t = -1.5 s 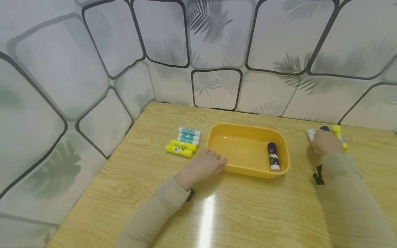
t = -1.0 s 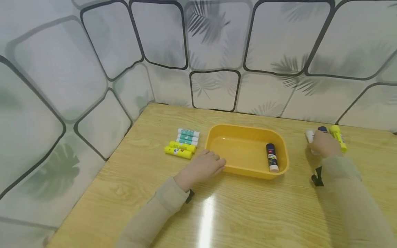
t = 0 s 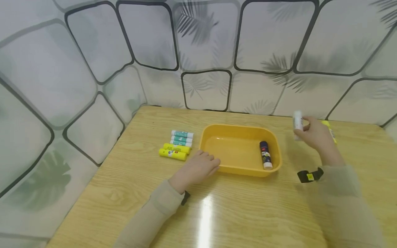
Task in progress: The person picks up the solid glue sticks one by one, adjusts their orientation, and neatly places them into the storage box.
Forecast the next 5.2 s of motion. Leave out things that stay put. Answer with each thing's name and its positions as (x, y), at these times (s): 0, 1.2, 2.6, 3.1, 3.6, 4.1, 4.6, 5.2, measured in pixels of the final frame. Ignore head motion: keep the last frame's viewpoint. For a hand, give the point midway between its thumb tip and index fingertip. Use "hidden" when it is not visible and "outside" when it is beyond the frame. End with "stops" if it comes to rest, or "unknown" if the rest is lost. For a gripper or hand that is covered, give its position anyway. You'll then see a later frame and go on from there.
white glue stick: (298, 125) (270, 135) (252, 151) (250, 152) (250, 154) (254, 154) stops
right hand: (298, 122) (269, 135) (253, 152) (249, 151) (248, 151) (254, 154) stops

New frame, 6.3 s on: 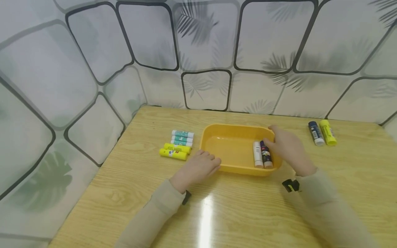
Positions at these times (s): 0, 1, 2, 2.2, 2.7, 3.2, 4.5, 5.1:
navy glue stick with white base: (316, 133) (316, 133) (316, 133) (316, 133) (315, 128) (313, 123) (300, 135) (294, 142)
right hand: (266, 134) (297, 131) (305, 127) (304, 123) (302, 125) (308, 130) (302, 141) (295, 147)

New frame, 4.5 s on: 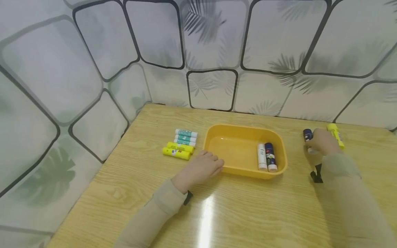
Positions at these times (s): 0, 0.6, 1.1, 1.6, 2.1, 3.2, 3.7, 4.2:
navy glue stick with white base: (309, 139) (302, 146) (300, 150) (302, 140) (289, 130) (253, 147) (253, 150) (254, 152)
right hand: (309, 145) (301, 151) (299, 150) (301, 136) (290, 124) (251, 141) (252, 143) (251, 145)

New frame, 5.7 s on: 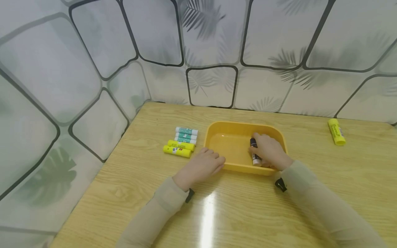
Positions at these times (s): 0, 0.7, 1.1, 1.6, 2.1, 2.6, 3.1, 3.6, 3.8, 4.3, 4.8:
right hand: (250, 143) (253, 143) (253, 143) (253, 143) (253, 141) (264, 132) (286, 129) (307, 129) (312, 129) (322, 127) (327, 130)

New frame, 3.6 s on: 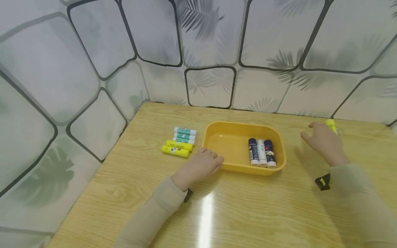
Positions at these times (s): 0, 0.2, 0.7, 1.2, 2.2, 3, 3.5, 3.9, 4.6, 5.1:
large yellow glue stick: (332, 127) (332, 127) (332, 127) (332, 127) (326, 129) (319, 141) (316, 141) (311, 134) (282, 122) (253, 133)
right hand: (304, 129) (309, 130) (319, 127) (324, 130) (330, 141) (319, 141) (316, 140) (309, 131) (282, 120) (253, 133)

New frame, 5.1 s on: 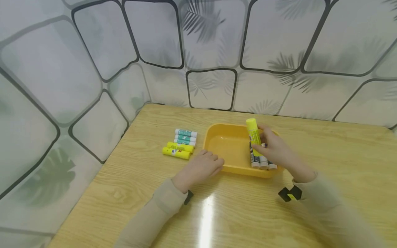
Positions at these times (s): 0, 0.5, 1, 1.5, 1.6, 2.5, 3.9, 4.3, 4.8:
large yellow glue stick: (254, 136) (244, 145) (243, 148) (245, 149) (245, 149) (243, 151) (244, 152) stops
right hand: (254, 135) (243, 146) (241, 146) (242, 140) (242, 140) (238, 150) (239, 150) (243, 144) (260, 137)

